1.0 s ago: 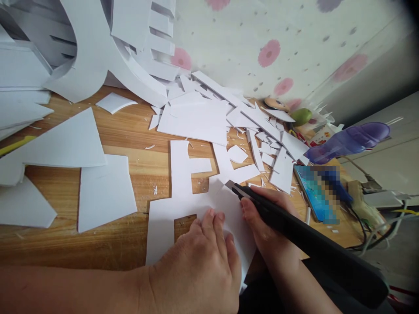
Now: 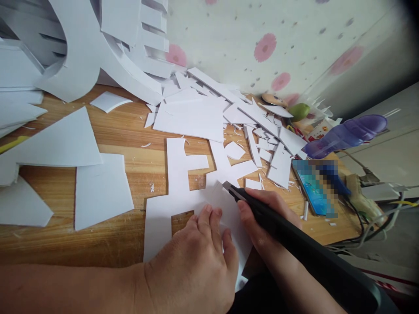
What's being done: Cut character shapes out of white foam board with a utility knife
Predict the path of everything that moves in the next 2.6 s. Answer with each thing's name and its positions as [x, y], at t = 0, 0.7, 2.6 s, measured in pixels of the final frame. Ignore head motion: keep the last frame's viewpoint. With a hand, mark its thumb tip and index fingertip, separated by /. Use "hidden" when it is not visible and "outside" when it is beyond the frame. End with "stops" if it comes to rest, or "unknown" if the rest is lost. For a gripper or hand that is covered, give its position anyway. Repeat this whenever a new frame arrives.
black utility knife: [301, 247] [341, 210] [263, 139]
left hand: [225, 257]/[228, 233] [220, 244]/[227, 231] unknown
right hand: [240, 201]/[244, 195] [276, 190]/[273, 169] [232, 150]/[236, 158]

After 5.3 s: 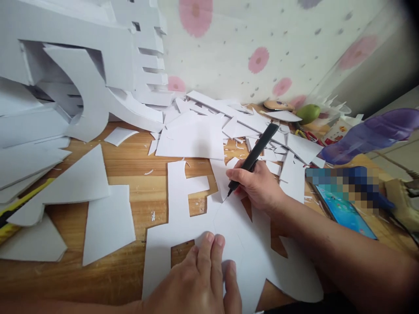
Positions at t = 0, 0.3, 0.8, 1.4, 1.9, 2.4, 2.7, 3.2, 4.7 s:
black utility knife: [252, 160] [251, 160] [254, 161] [324, 234] [303, 241] [302, 244] [298, 250] [304, 269] outside
left hand: [215, 275]/[231, 265] [219, 267]/[231, 263] [224, 269]/[230, 265] [227, 294]/[230, 267] [225, 293]/[233, 270] [224, 285]/[233, 266] [226, 288]/[232, 267] [237, 308]/[231, 262] [224, 303]/[231, 263]
right hand: [226, 171]/[232, 177] [227, 172]/[233, 176] [227, 171]/[236, 177] [256, 209]/[264, 200] [240, 209]/[246, 200] [238, 211]/[244, 202] [236, 210]/[242, 205] [238, 219]/[241, 213] [272, 276]/[269, 267]

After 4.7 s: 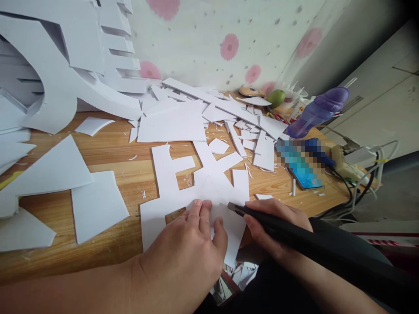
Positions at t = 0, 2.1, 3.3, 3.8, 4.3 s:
black utility knife: [314, 247] outside outside [296, 205] [253, 203]
white foam board character cutout: [206, 194] [237, 221] [222, 198] [211, 196] hidden
left hand: [216, 251]/[219, 220] [234, 313]/[228, 226] [233, 282]/[225, 226] [225, 291]/[225, 225] unknown
right hand: [248, 216]/[246, 210] outside [345, 227]/[319, 193] [238, 196]/[237, 180] [233, 201]/[231, 188]

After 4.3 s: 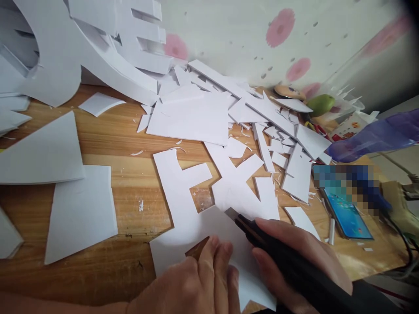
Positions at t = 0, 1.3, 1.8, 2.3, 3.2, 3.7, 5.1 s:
black utility knife: [295, 268] [304, 297] outside outside outside outside outside
right hand: [259, 247]/[258, 226] [273, 270]/[262, 247] [290, 292]/[279, 271] [302, 304]/[289, 282] [321, 276]/[328, 251] [294, 277]/[309, 267] [285, 306]/[293, 301]

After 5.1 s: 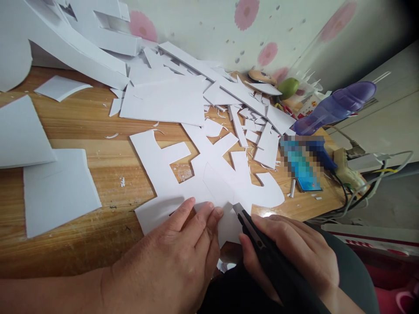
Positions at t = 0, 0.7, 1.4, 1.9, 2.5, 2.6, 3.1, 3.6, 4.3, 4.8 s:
black utility knife: [276, 264] [284, 274] [316, 229] [288, 203] [320, 216] [332, 208] [279, 173] [271, 171] [262, 163] [256, 162]
white foam board character cutout: [207, 185] [209, 185] [205, 185] [197, 181] [197, 182] [199, 180] [197, 184] stops
left hand: [220, 268]/[224, 225] [220, 274]/[222, 229] [217, 266]/[222, 237] [214, 243]/[216, 229] [220, 261]/[220, 243] [218, 275]/[219, 252] [213, 278]/[220, 262] [220, 273]/[217, 262] [216, 269]/[216, 265] [215, 280]/[208, 279]
right hand: [247, 234]/[250, 226] [263, 259]/[266, 245] [273, 212]/[274, 193] [278, 207]/[273, 185] [298, 213]/[274, 201] [281, 206]/[270, 201] [244, 197]/[245, 194] [237, 201]/[239, 196] [228, 203]/[236, 196] [222, 193]/[232, 193]

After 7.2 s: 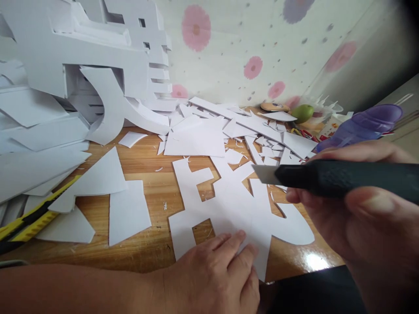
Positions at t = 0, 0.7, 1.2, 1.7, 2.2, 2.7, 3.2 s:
black utility knife: [340, 178] [327, 202] [329, 195] [296, 215] [293, 220] [310, 230] [331, 246]
left hand: [252, 289]/[253, 272] [246, 277]/[244, 247] [245, 280]/[247, 250] [242, 273]/[245, 250] [243, 277]/[245, 251] [249, 282]/[247, 247] [245, 292]/[247, 249]
right hand: [357, 193]/[330, 161] [288, 199]/[274, 178] [273, 187]/[272, 171] [248, 201]/[244, 186] [247, 202]/[242, 189] [258, 212]/[250, 199] [270, 226]/[258, 212]

